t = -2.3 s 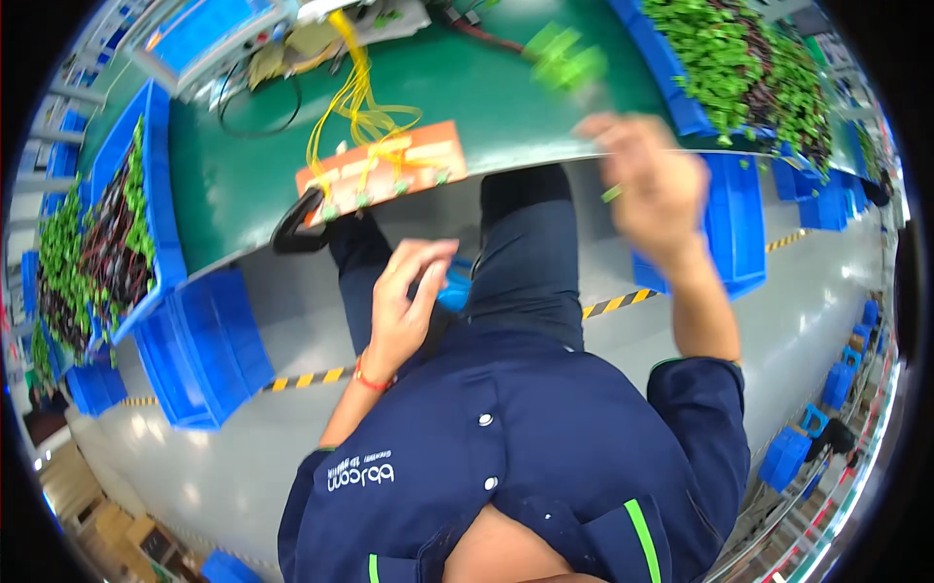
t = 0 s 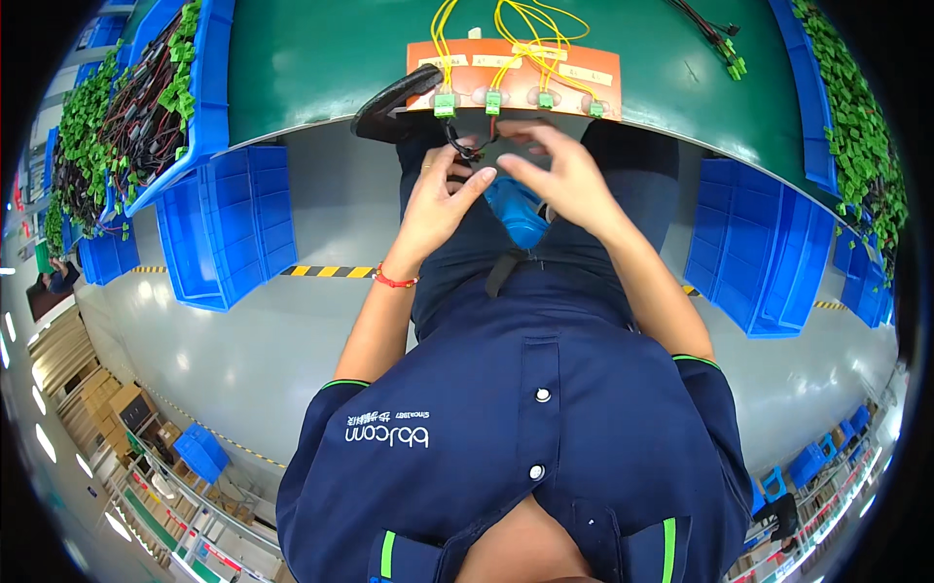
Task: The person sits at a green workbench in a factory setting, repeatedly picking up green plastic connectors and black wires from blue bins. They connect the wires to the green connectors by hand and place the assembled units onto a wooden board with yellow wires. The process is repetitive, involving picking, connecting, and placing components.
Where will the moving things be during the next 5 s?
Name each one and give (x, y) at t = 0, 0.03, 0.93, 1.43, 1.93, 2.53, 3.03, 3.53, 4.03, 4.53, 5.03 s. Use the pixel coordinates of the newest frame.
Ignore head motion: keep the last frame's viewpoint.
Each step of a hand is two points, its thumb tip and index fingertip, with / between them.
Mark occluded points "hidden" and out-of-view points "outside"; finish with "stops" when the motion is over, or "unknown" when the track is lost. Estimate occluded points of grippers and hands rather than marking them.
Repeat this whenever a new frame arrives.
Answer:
wire harness with green connectors: (467, 149) (471, 152) (504, 182) (510, 177) (510, 191) (499, 194) (499, 201) (513, 179) (490, 191) (490, 195) (498, 178)
left hand: (486, 166)/(474, 144) (496, 174)/(481, 150) (484, 182)/(501, 170) (512, 199)/(516, 153) (533, 195)/(545, 157) (502, 169)/(496, 132) (466, 166)/(509, 161) (557, 193)/(556, 180) (469, 185)/(445, 158) (513, 223)/(520, 229) (551, 240)/(566, 250)
right hand: (505, 161)/(502, 129) (504, 172)/(506, 133) (592, 164)/(561, 152) (532, 193)/(507, 182) (544, 199)/(529, 223) (552, 140)/(534, 146) (562, 127)/(532, 129) (571, 151)/(546, 156) (581, 141)/(561, 149) (585, 136)/(557, 163) (593, 128)/(572, 155)

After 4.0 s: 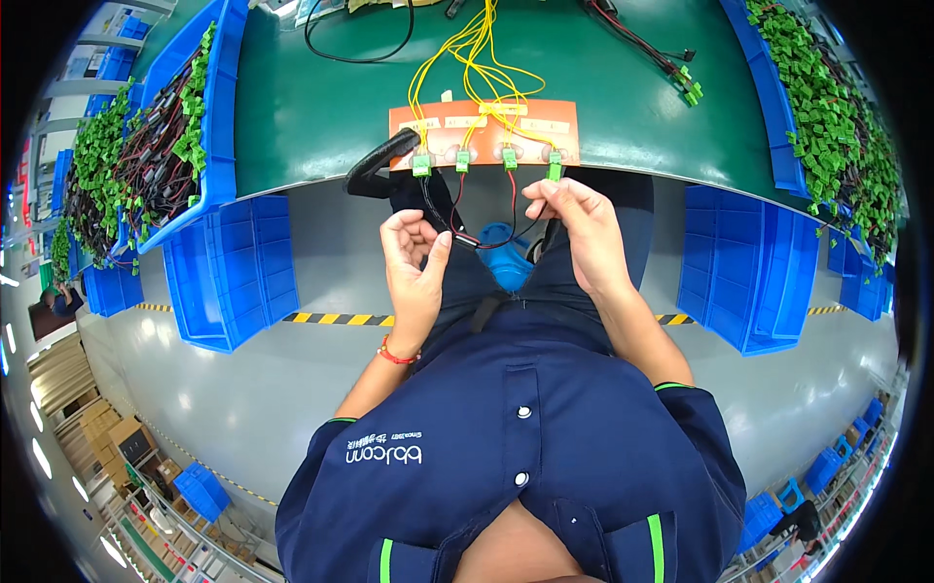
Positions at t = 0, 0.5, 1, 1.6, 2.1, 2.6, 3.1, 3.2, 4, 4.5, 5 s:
wire harness with green connectors: (467, 239) (469, 242) (475, 227) (473, 217) (468, 221) (466, 251) (434, 255) (433, 252) (443, 255) (472, 255) (441, 233)
wire harness with green connectors: hidden hidden hidden hidden hidden hidden hidden hidden hidden (570, 224) (498, 220)
left hand: (449, 235)/(427, 211) (494, 267)/(502, 272) (527, 281)/(543, 288) (486, 226)/(511, 233) (431, 203)/(443, 191) (442, 189)/(462, 207) (455, 236)/(485, 257) (457, 231)/(490, 253) (469, 230)/(509, 246) (504, 219)/(526, 180) (486, 210)/(492, 188)
right hand: (545, 187)/(528, 196) (549, 181)/(526, 209) (557, 173)/(540, 200) (581, 233)/(550, 245) (548, 222)/(524, 240) (521, 194)/(496, 206) (828, 112)/(819, 94) (845, 105)/(839, 87) unknown

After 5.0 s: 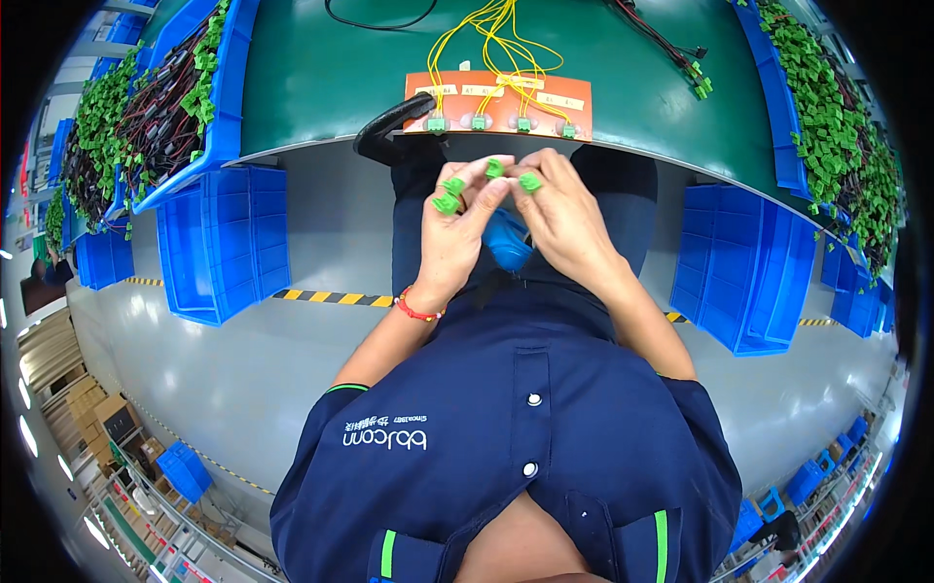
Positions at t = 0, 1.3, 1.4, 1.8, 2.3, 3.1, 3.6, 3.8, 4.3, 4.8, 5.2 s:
wire harness with green connectors: (450, 198) (421, 189) (425, 211) (396, 169) (402, 168) (430, 223) (436, 212) (430, 201) (415, 224) (457, 216) (450, 225)
wire harness with green connectors: (508, 189) (478, 175) (476, 180) (453, 185) (457, 187) (489, 217) (489, 205) (492, 223) (479, 201) (487, 203) (488, 214)
left hand: (497, 177)/(504, 158) (465, 163)/(471, 152) (464, 176)/(467, 158) (432, 146)/(448, 149) (430, 142)/(452, 147) (466, 218)/(484, 213) (477, 189)/(485, 175) (472, 175)/(486, 164) (438, 198)/(443, 181) (492, 207)/(498, 199) (485, 216)/(497, 218)
right hand: (517, 187)/(514, 174) (493, 185)/(479, 178) (477, 184)/(461, 173) (466, 223)/(451, 187) (475, 228)/(457, 230) (567, 172)/(548, 158) (508, 181)/(485, 198) (531, 152)/(503, 169) (533, 148)/(502, 168) (539, 210)/(523, 229) (570, 194)/(545, 194)

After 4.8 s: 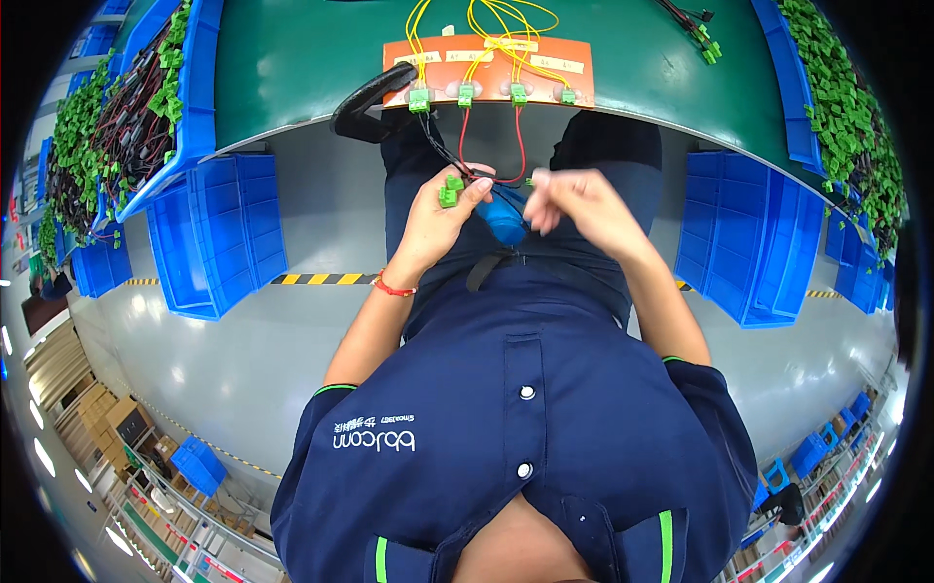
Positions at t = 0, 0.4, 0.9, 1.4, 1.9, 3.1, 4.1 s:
wire harness with green connectors: (450, 192) (442, 203) (445, 217) (464, 227) (466, 217) (384, 160) (415, 139)
left hand: (487, 182)/(493, 172) (480, 191)/(493, 193) (480, 207)/(490, 218) (493, 218)/(500, 228) (505, 209)/(529, 222) (400, 128)/(438, 120) (449, 114)/(483, 122)
right hand: (538, 183)/(522, 202) (570, 164)/(544, 165) (573, 123)/(539, 139) (559, 128)/(535, 137) (558, 176)/(532, 174) (569, 186)/(542, 194) (530, 141)/(520, 135)

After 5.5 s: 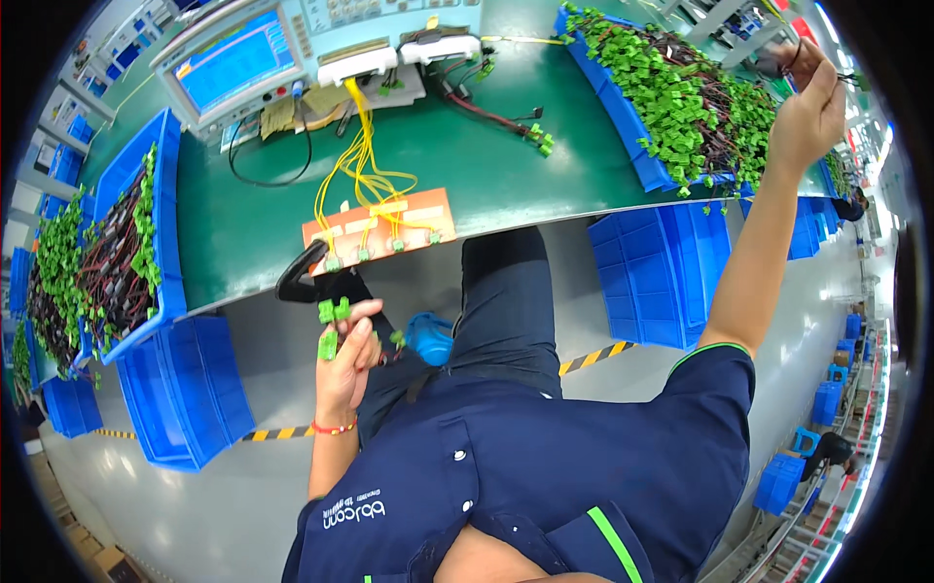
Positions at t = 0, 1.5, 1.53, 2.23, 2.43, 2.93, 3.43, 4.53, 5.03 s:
wire harness with green connectors: (330, 344) (311, 314) (312, 314) (314, 312) (318, 308) (335, 331) (335, 334) (360, 336) (361, 356)
wire harness with green connectors: (343, 312) (309, 284) (310, 284) (311, 286) (316, 284) (336, 302) (339, 306) (370, 315) (370, 334)
wire harness with green connectors: (803, 66) (362, 327) (361, 327) (365, 313) (374, 316) (377, 331) (372, 324) (394, 319) (388, 335)
left hand: (361, 319)/(375, 303) (341, 283)/(350, 282) (342, 283)/(350, 283) (340, 277)/(351, 275) (340, 277)/(352, 274) (370, 309)/(366, 310) (364, 312)/(366, 320) (395, 324)/(401, 306) (395, 347)/(405, 335)
right hand: (823, 70)/(795, 41) (396, 341)/(380, 333) (396, 338)/(381, 328) (402, 284)/(400, 280) (384, 294)/(387, 279) (393, 277)/(396, 290) (382, 288)/(370, 299) (430, 295)/(413, 315) (416, 268)/(401, 279)

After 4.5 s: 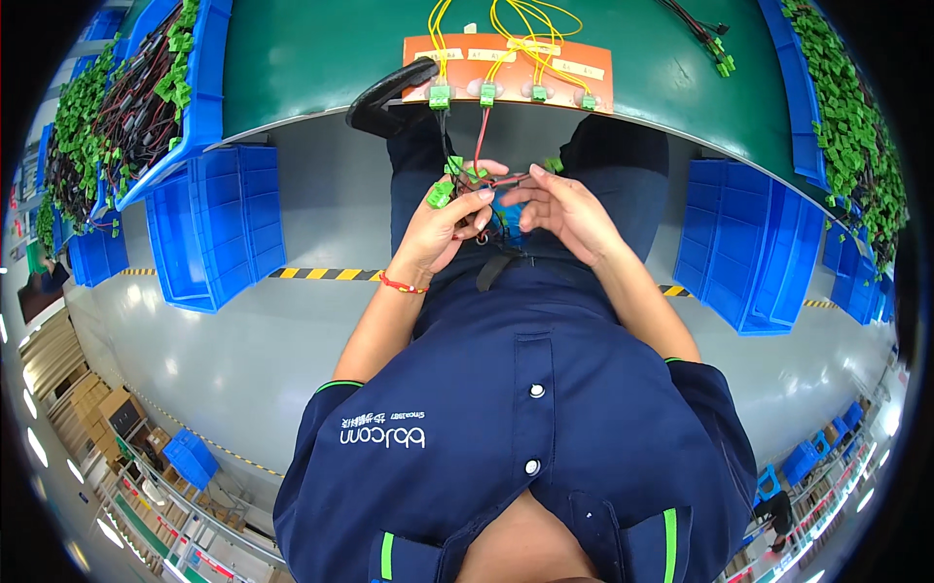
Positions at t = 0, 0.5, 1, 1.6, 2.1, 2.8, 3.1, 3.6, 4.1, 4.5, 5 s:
wire harness with green connectors: (441, 194) (434, 217) (423, 213) (389, 201) (419, 216) (424, 230) (445, 238) (447, 244) (444, 256) (442, 244) (474, 238)
wire harness with green connectors: (460, 171) (452, 192) (444, 170) (400, 166) (434, 185) (440, 202) (465, 213) (472, 224) (467, 248) (453, 234) (491, 225)
wire harness with green connectors: (487, 182) (479, 202) (486, 175) (471, 208) (474, 201) (482, 187) (491, 171) (490, 179) (495, 185) (500, 146) (496, 166)
left hand: (491, 190)/(502, 169) (481, 216)/(495, 205) (476, 187)/(485, 165) (421, 170)/(436, 158) (449, 189)/(463, 174) (457, 209)/(478, 217) (486, 223)/(501, 227) (496, 242)/(508, 242) (491, 263)/(506, 261) (479, 264)/(480, 266) (522, 249)/(528, 253)
right hand: (539, 168)/(510, 184) (545, 130)/(518, 137) (511, 188)/(503, 203) (548, 122)/(519, 133) (549, 122)/(521, 131) (552, 117)/(519, 114) (581, 135)/(555, 128) (574, 135)/(554, 151) (590, 119)/(582, 148) (574, 118)/(557, 123) (532, 199)/(527, 176)

